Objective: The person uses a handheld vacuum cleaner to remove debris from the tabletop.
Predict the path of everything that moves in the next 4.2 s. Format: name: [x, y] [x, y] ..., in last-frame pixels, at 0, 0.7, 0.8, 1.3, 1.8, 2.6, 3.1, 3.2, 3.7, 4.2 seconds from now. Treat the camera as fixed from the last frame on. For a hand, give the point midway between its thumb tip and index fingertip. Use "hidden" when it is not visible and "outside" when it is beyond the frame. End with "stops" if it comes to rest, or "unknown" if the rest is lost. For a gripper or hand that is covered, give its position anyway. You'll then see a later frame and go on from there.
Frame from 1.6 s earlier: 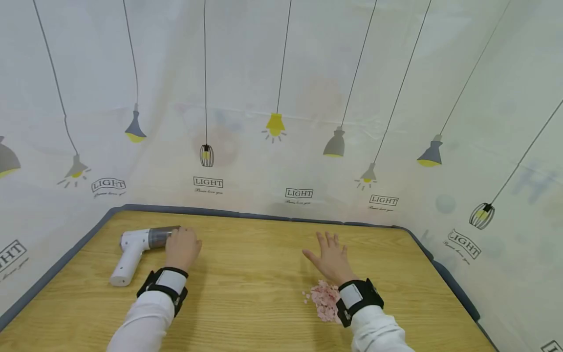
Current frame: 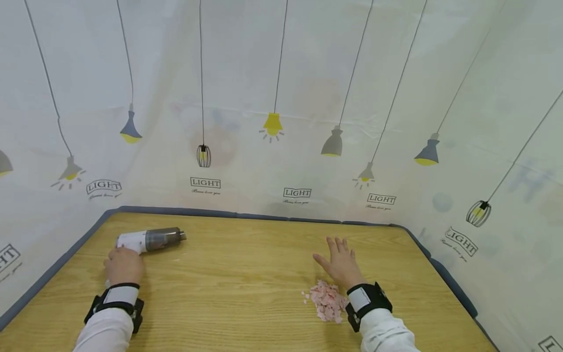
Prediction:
white and gray handheld vacuum cleaner: [145, 241] [145, 241] [145, 241] [150, 240] [168, 229] [201, 228] [216, 233] [218, 233] [228, 238] [245, 245]
left hand: [136, 254] [142, 259] [143, 260] [147, 257] [162, 244] [188, 240] [201, 241] [204, 242] [213, 245] [229, 249]

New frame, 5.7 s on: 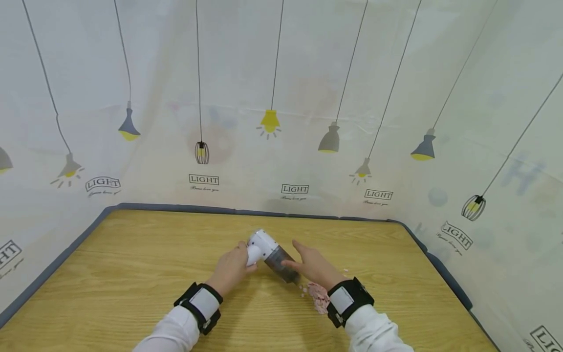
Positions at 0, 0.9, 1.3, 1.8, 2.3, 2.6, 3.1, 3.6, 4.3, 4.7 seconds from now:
right hand: [288, 247] [279, 255] stops

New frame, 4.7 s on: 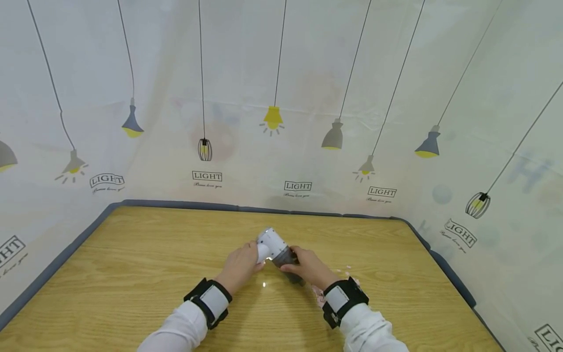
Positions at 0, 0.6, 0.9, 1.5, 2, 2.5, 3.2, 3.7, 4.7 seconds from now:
white and gray handheld vacuum cleaner: [278, 251] [281, 252] [282, 252] [284, 252] [284, 251] [285, 252] [288, 256] [290, 255] [290, 250]
left hand: [262, 251] [265, 253] [266, 253] [268, 252] [268, 252] [269, 253] stops

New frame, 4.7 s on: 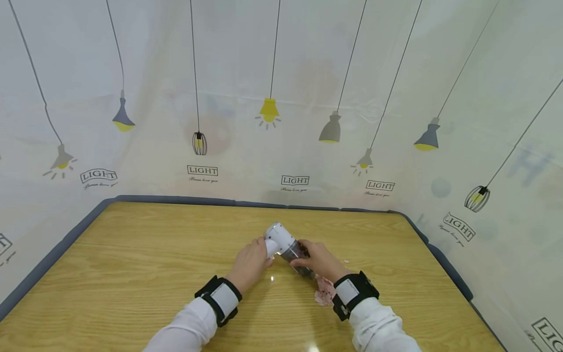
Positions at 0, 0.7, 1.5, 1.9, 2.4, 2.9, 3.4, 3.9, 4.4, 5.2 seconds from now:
white and gray handheld vacuum cleaner: [287, 246] [289, 244] [292, 242] [295, 242] [296, 243] [298, 243] [297, 243] [295, 244] [293, 247] [292, 249]
left hand: [270, 248] [272, 246] [275, 244] [278, 245] [279, 245] [281, 244] [280, 245] [277, 246] [276, 248] [274, 250]
right hand: [292, 249] [294, 246] [298, 244] [301, 244] [302, 245] [304, 246] [302, 248] [300, 250] [298, 252] [297, 257]

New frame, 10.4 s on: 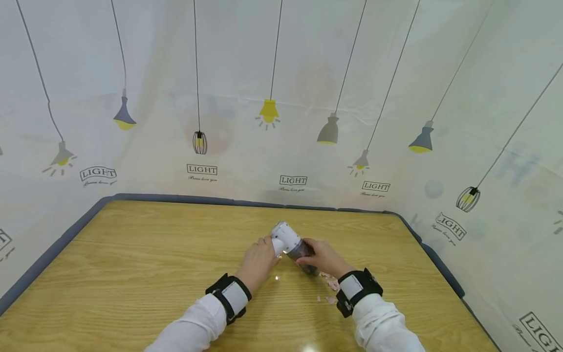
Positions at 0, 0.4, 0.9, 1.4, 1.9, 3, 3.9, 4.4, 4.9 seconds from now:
white and gray handheld vacuum cleaner: [292, 244] [294, 244] [297, 243] [292, 240] [284, 238] [278, 231] [279, 231] [294, 234] [304, 236]
left hand: [275, 247] [277, 247] [280, 245] [276, 242] [270, 241] [263, 235] [264, 237] [278, 239] [288, 240]
right hand: [297, 247] [298, 246] [301, 246] [297, 242] [291, 239] [291, 228] [296, 230] [302, 235] [311, 238]

